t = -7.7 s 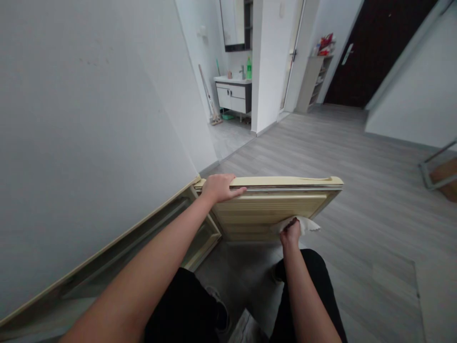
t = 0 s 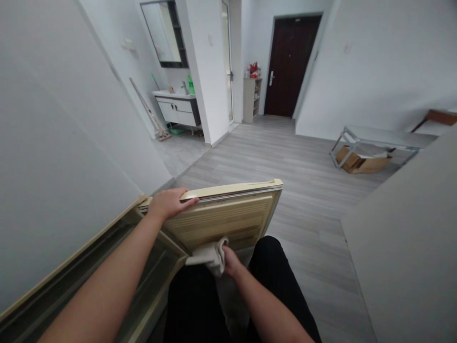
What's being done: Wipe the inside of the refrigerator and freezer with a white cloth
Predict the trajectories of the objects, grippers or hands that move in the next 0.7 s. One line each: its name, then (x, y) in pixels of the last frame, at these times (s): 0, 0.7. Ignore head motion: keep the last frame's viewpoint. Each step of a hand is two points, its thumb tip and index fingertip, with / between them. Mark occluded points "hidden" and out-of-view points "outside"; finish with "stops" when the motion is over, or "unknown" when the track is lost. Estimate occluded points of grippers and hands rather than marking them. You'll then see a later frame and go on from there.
white cloth: (211, 256) (241, 250)
right hand: (214, 249)/(207, 252) (250, 235)/(241, 233)

